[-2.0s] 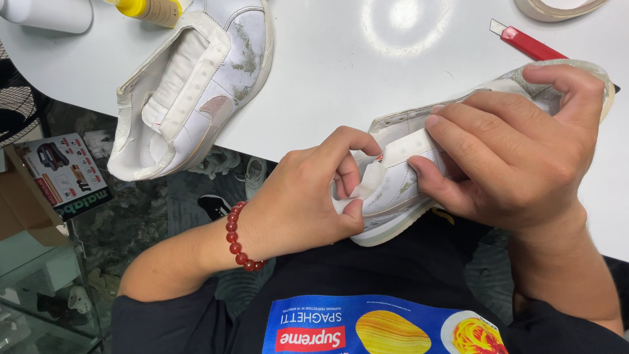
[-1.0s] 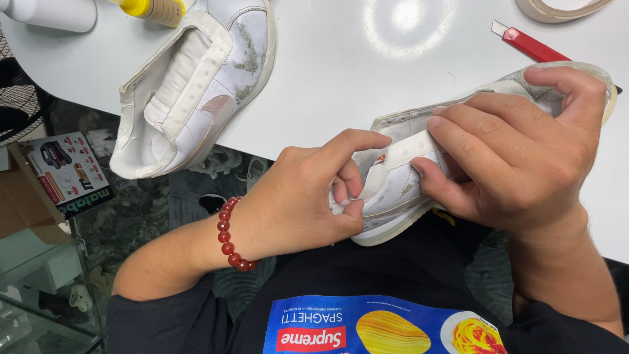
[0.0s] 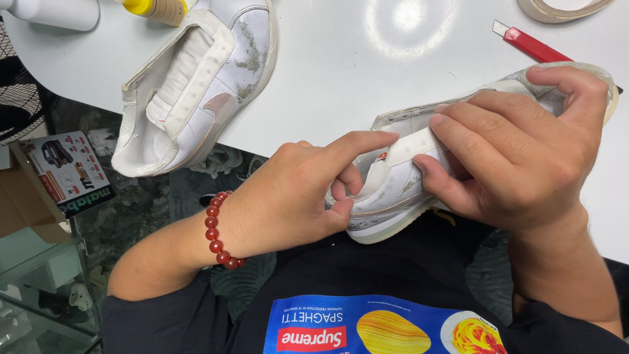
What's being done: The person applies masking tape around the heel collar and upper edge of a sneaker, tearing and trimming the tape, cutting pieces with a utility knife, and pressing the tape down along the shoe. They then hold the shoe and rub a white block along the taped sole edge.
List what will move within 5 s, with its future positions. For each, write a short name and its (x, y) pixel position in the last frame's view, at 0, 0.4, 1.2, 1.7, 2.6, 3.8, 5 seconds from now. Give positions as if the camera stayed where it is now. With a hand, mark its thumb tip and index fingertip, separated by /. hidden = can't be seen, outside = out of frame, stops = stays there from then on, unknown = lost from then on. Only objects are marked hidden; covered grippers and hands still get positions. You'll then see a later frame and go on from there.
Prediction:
left hand: (344, 196)/(394, 135) (347, 205)/(378, 150) (340, 201)/(368, 168) (346, 207)/(377, 154) (354, 194)/(381, 163) (363, 209)/(392, 141) (356, 204)/(398, 134)

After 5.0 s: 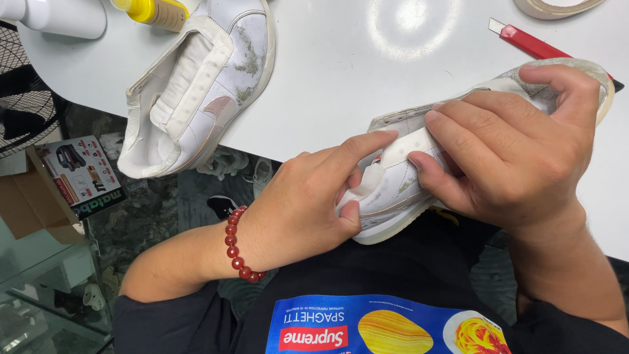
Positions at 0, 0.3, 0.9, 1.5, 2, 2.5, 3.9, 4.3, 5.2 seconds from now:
left hand: (352, 203)/(392, 131) (350, 206)/(397, 137) (353, 208)/(395, 141) (351, 203)/(399, 137) (341, 208)/(399, 142) (334, 206)/(398, 144) (364, 197)/(390, 137) (372, 196)/(393, 111) (373, 192)/(392, 111)

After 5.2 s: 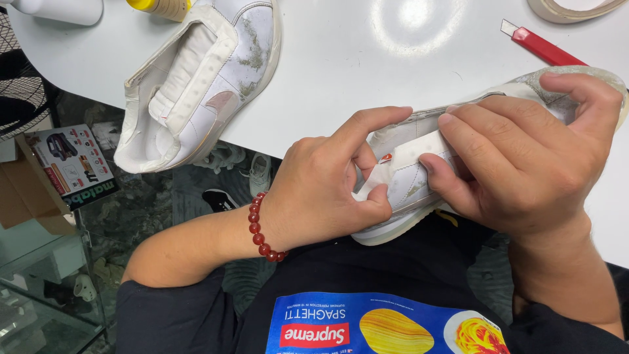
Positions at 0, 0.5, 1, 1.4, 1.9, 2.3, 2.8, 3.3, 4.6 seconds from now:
left hand: (381, 190)/(405, 108) (382, 189)/(409, 107) (393, 169)/(409, 107) (382, 191)/(407, 118) (378, 203)/(409, 120) (373, 202)/(408, 124) (365, 209)/(386, 124) (367, 195)/(372, 123) (378, 202)/(395, 137)

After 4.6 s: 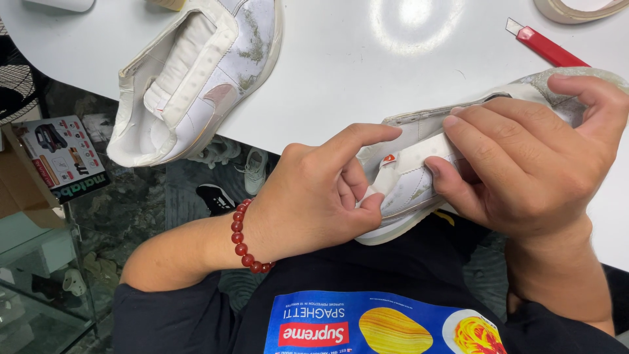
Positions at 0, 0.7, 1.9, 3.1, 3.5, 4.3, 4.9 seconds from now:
left hand: (377, 200)/(396, 134) (373, 204)/(408, 129) (361, 208)/(413, 126) (350, 215)/(422, 130) (357, 214)/(412, 129) (360, 205)/(415, 120) (354, 204)/(424, 129)
right hand: (423, 157)/(455, 125) (422, 156)/(455, 124) (424, 155)/(455, 123) (430, 151)/(455, 120) stops

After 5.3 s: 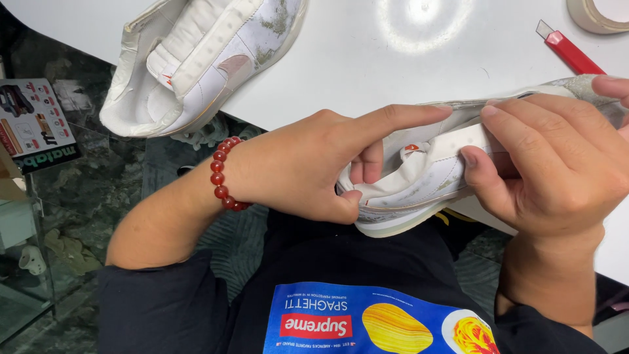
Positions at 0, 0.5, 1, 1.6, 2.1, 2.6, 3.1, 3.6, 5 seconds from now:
left hand: (355, 204)/(441, 110) (361, 192)/(438, 125) (368, 187)/(416, 140) (368, 191)/(418, 134) (360, 204)/(421, 121) (354, 199)/(424, 108) (350, 188)/(434, 102) (360, 188)/(432, 91) (359, 200)/(410, 133)

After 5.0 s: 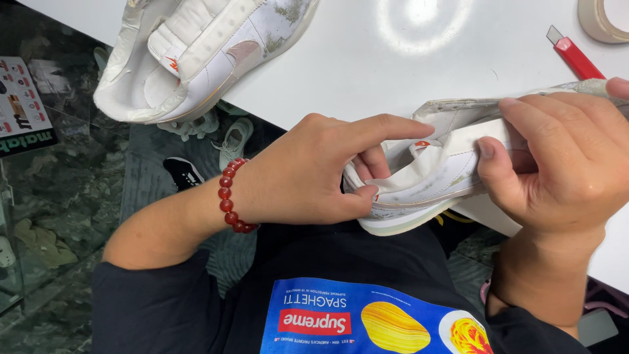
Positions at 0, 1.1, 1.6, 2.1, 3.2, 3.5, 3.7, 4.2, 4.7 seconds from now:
left hand: (371, 195)/(429, 127) (367, 201)/(420, 151) (371, 208)/(424, 144) (372, 202)/(427, 144) (370, 195)/(372, 175) (371, 199)/(371, 191) (370, 199)/(371, 192) (376, 202)/(367, 194) (377, 210)/(379, 194)
right hand: (481, 134)/(510, 109) (483, 138)/(507, 110) (484, 135)/(510, 109) (486, 138)/(509, 112) (480, 139)/(501, 115) (475, 139)/(498, 116) (469, 139)/(497, 117) (470, 139)/(497, 119) (464, 140)/(493, 120)

